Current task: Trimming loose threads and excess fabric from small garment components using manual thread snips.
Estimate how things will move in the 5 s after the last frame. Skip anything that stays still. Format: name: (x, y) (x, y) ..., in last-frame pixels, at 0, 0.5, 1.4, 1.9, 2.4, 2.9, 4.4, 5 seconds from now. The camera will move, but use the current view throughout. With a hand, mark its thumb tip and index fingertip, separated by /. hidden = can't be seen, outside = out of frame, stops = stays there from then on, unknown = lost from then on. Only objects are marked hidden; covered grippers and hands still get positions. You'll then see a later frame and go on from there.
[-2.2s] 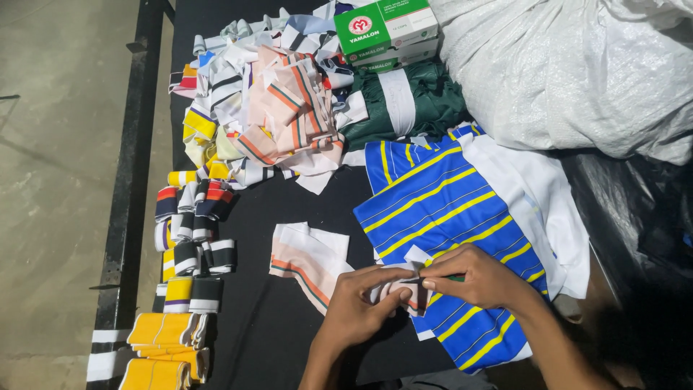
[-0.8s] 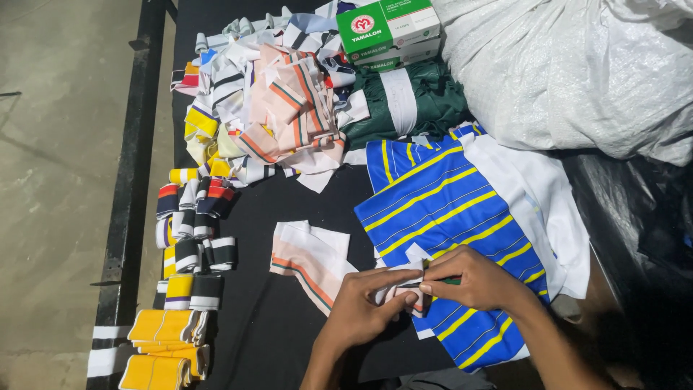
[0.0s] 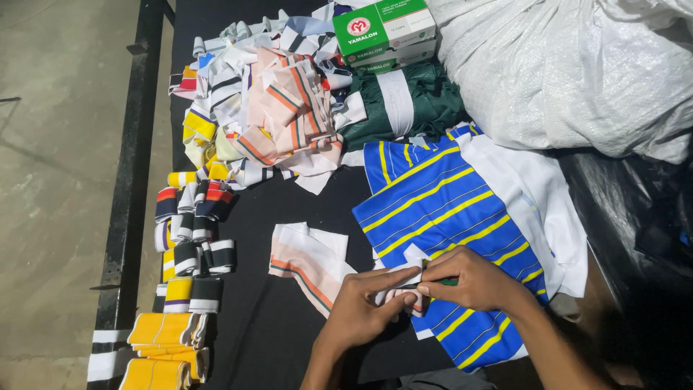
red and green thread snips: (429, 284) (429, 284) (430, 284) (433, 278) (439, 271) (448, 261) (432, 277) (432, 279)
left hand: (414, 296)/(417, 268) (412, 294)/(416, 268) (411, 294)/(416, 268) (400, 282)/(406, 258) (399, 281)/(408, 267) (385, 273)/(382, 272) (389, 273)/(386, 268) (396, 287)/(398, 275)
right hand: (418, 289)/(425, 301) (418, 290)/(421, 299) (419, 290)/(421, 298) (429, 284)/(416, 275) (421, 281)/(415, 277) (428, 269)/(422, 265) (424, 286)/(412, 281) (424, 288)/(413, 279)

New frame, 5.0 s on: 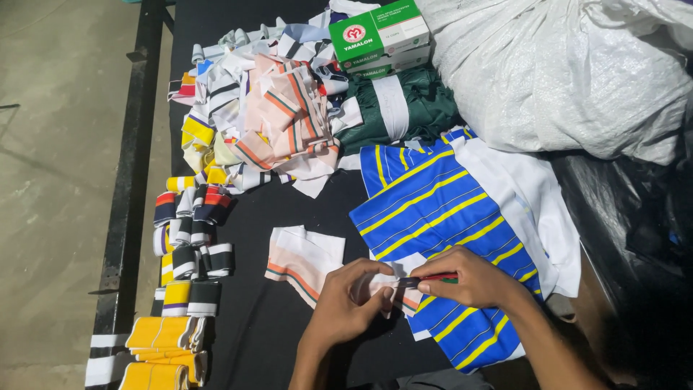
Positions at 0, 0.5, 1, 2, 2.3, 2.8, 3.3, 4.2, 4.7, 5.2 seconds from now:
left hand: (392, 287)/(394, 275) (401, 290)/(405, 274) (401, 290)/(407, 272) (404, 291)/(410, 273) (402, 290)/(409, 270) (403, 290)/(410, 270) (405, 291)/(411, 271) (402, 290)/(409, 270) (386, 282)/(400, 269) (390, 286)/(395, 271)
right hand: (420, 288)/(409, 280) (419, 286)/(407, 278) (418, 287)/(408, 279) (414, 288)/(416, 295) (417, 289)/(407, 283) (416, 287)/(407, 287) (415, 287)/(420, 295) (418, 287)/(407, 283) (430, 276)/(413, 275) (417, 279)/(415, 276)

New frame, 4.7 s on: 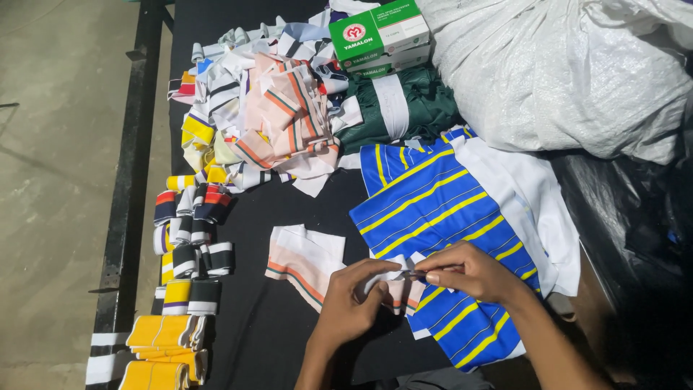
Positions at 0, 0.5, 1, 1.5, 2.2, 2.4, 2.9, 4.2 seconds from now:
left hand: (386, 281)/(400, 267) (390, 284)/(395, 270) (388, 280)/(384, 261) (394, 284)/(395, 271) (375, 272)/(380, 274) (371, 274)/(394, 287) (387, 282)/(396, 281) (393, 286)/(396, 272)
right hand: (430, 275)/(413, 273) (417, 278)/(415, 275) (411, 277)/(409, 275) (412, 285)/(410, 279) (416, 273)/(413, 269) (416, 270)/(411, 267) (420, 264)/(418, 264) (417, 285)/(409, 285)

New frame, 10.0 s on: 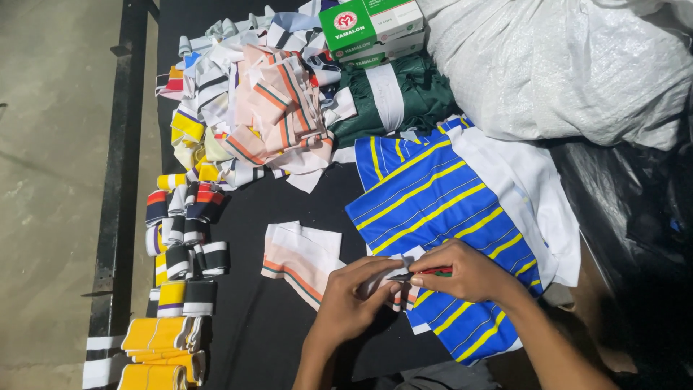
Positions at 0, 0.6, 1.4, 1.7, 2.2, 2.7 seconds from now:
right hand: (414, 282)/(405, 276) (411, 282)/(407, 280) (411, 282)/(414, 288) (408, 283)/(416, 290) (424, 280)/(412, 271) (426, 276)/(408, 271)

